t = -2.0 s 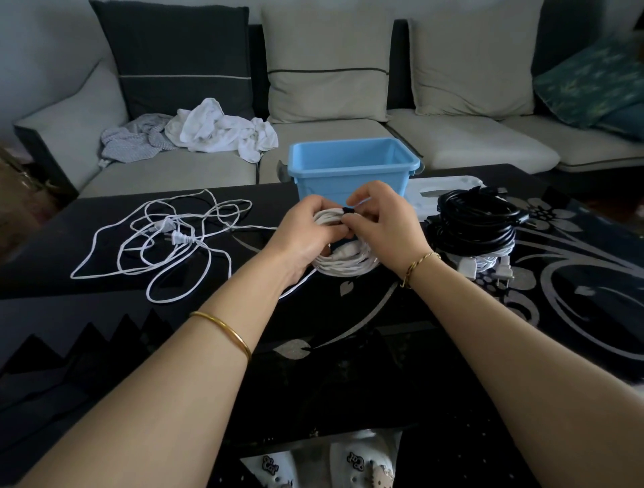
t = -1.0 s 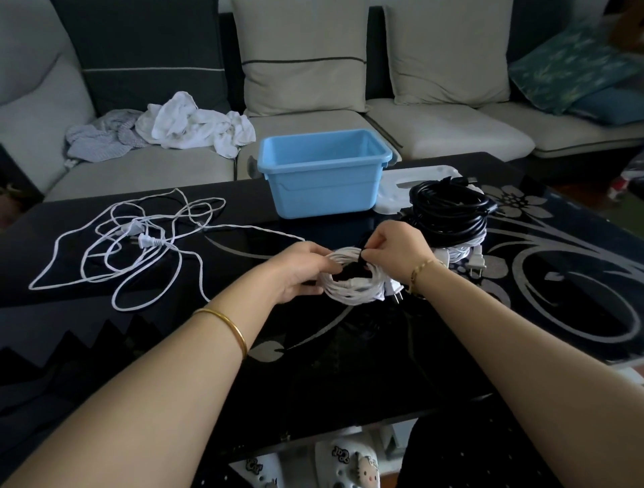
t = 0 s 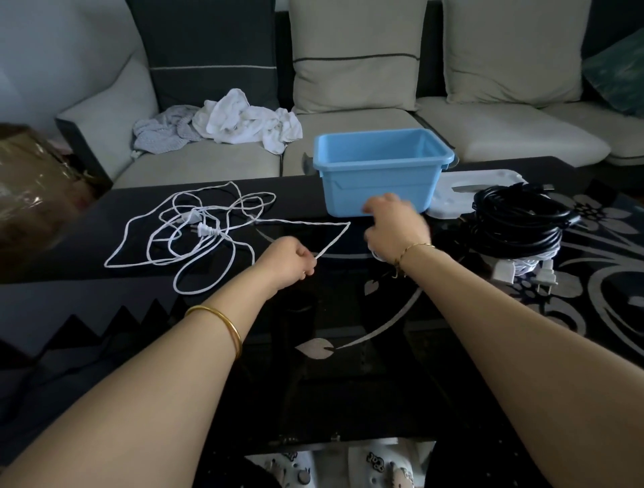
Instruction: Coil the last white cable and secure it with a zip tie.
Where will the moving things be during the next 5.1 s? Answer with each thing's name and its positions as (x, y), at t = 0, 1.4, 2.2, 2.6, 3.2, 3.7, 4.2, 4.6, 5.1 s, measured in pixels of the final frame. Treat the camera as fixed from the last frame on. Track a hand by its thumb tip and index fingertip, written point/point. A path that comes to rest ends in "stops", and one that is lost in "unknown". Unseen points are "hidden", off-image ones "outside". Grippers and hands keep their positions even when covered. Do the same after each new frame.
long white extension cable: (201, 231) (214, 254) (215, 257) (244, 260) (244, 256) (238, 259) (224, 257) (209, 247) (260, 260)
left hand: (310, 260)/(310, 269) (205, 282)/(214, 253) (204, 255)/(200, 266) (221, 273)/(217, 287) (182, 288)/(185, 266) (181, 283)/(188, 261) (197, 276)/(198, 278) (274, 274)/(269, 270) (204, 270)/(204, 264)
right hand: (373, 225)/(365, 205) (332, 255)/(328, 245) (270, 276)/(255, 283) (325, 229)/(316, 216) (293, 221)/(284, 213) (277, 247)/(268, 235) (266, 251)/(251, 241) (273, 224)/(277, 237) (333, 249)/(327, 250)

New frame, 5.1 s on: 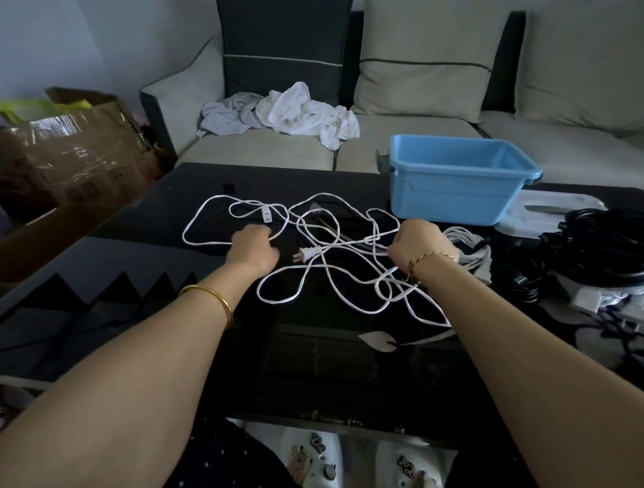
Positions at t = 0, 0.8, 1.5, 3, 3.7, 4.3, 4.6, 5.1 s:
long white extension cable: (327, 247) (318, 259) (336, 257) (402, 265) (383, 258) (387, 264) (391, 266) (385, 257)
left hand: (271, 248)/(270, 242) (300, 243)/(301, 247) (302, 257)/(283, 246) (429, 170)/(455, 157) (352, 164)/(358, 144) (364, 195)/(360, 155) (409, 178)/(427, 205) (364, 140)/(390, 139)
right hand: (404, 247)/(397, 247) (349, 247)/(337, 235) (382, 210)/(362, 200) (447, 201)/(431, 205) (390, 219)/(384, 225) (405, 178)/(395, 174) (453, 158)/(449, 140) (387, 217)/(377, 219)

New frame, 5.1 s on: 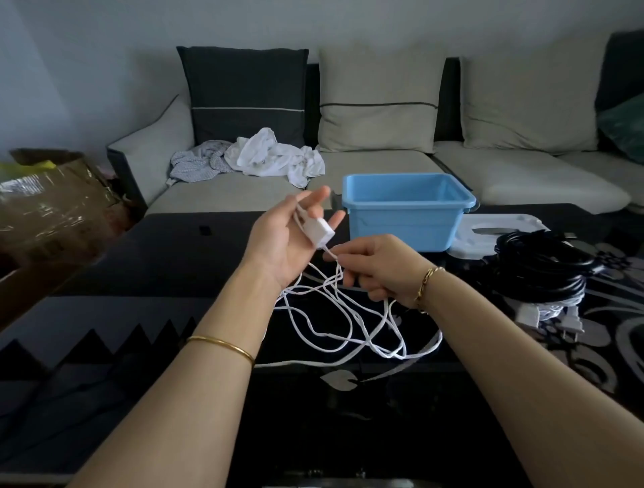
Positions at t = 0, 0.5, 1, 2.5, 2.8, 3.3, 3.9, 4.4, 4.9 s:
long white extension cable: (334, 297) (340, 305) (326, 303) (311, 329) (346, 309) (343, 306) (331, 330) (336, 330) (330, 331)
left hand: (303, 192)/(326, 190) (328, 224)/(342, 219) (309, 183)/(336, 179) (268, 186)/(284, 183) (305, 213)/(317, 221) (321, 193)/(364, 211) (256, 190)/(276, 201) (332, 212)/(362, 238) (277, 185)/(297, 182)
right hand: (333, 259)/(325, 261) (352, 220)/(359, 233) (329, 249)/(316, 249) (302, 284)/(298, 294) (346, 232)/(334, 227) (360, 215)/(362, 220) (287, 264)/(295, 289) (362, 196)/(358, 197) (307, 267)/(301, 284)

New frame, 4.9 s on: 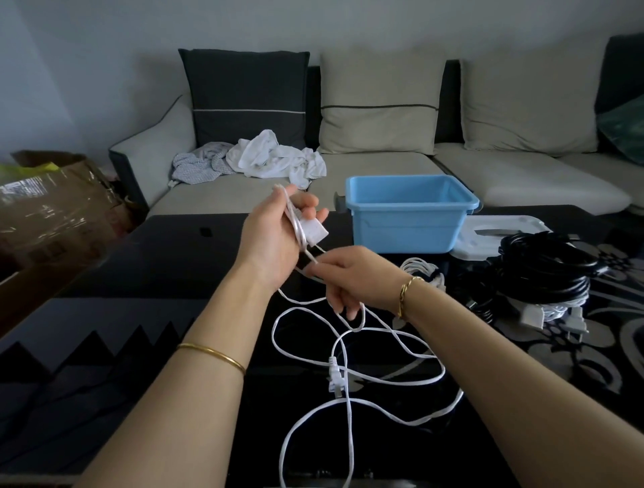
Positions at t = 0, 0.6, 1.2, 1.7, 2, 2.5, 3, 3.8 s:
long white extension cable: (337, 332) (341, 333) (338, 332) (342, 334) (340, 333) (340, 331) (329, 256) (257, 238)
left hand: (283, 187)/(304, 184) (343, 216)/(360, 247) (296, 198)/(325, 203) (326, 220)/(334, 244) (366, 235)/(366, 262) (334, 227)/(352, 254) (336, 209)/(356, 230) (219, 208)/(244, 209)
right hand: (314, 268)/(307, 285) (356, 213)/(353, 216) (316, 268)/(310, 284) (335, 249)/(335, 249) (364, 234)/(357, 237) (368, 229)/(364, 236) (368, 249)/(364, 251) (338, 285)/(337, 302)

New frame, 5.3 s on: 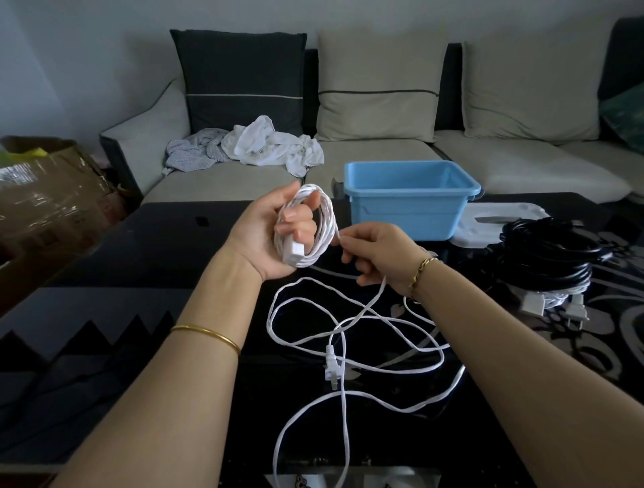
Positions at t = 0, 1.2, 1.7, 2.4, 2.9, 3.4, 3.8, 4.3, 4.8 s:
long white extension cable: (307, 231) (320, 240) (300, 223) (319, 259) (326, 244) (289, 228) (323, 244) (325, 247) (278, 207)
left hand: (304, 183)/(322, 197) (345, 193)/(362, 238) (284, 176)/(304, 182) (344, 203)/(347, 240) (333, 196)/(354, 231) (265, 183)/(292, 190) (335, 193)/(343, 236) (347, 207)/(347, 227) (250, 161)/(287, 156)
right hand: (338, 239)/(331, 243) (378, 201)/(376, 198) (313, 269)/(302, 280) (349, 216)/(343, 223) (351, 219)/(341, 231) (302, 275)/(309, 285) (344, 217)/(339, 205) (359, 204)/(362, 225) (324, 266)/(327, 285)

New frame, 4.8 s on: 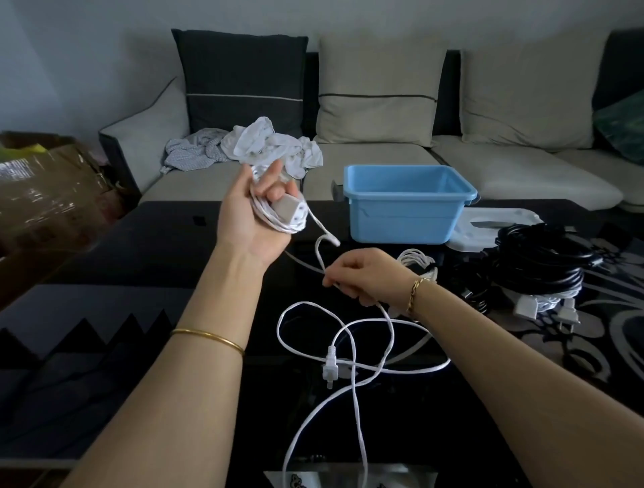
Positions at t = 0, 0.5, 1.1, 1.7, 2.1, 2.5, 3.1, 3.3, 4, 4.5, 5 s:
long white extension cable: (280, 207) (254, 211) (319, 249) (326, 268) (291, 225) (299, 230) (337, 242) (308, 254) (305, 242) (316, 239) (284, 215)
left hand: (253, 162)/(290, 158) (221, 176)/(243, 183) (336, 190)/(348, 231) (357, 238)/(363, 263) (278, 180)/(296, 189) (291, 186)/(302, 196) (361, 249)/(351, 252) (334, 213)/(338, 241) (315, 190)/(326, 221) (326, 192)/(336, 221) (256, 172)/(289, 175)
right hand: (324, 266)/(327, 285) (307, 311)/(331, 326) (351, 194)/(375, 221) (356, 207)/(374, 241) (325, 242)/(328, 269) (306, 277)/(313, 290) (375, 217)/(365, 204) (383, 218)/(369, 195) (356, 245)/(354, 218) (358, 216)/(351, 226) (304, 257)/(292, 272)

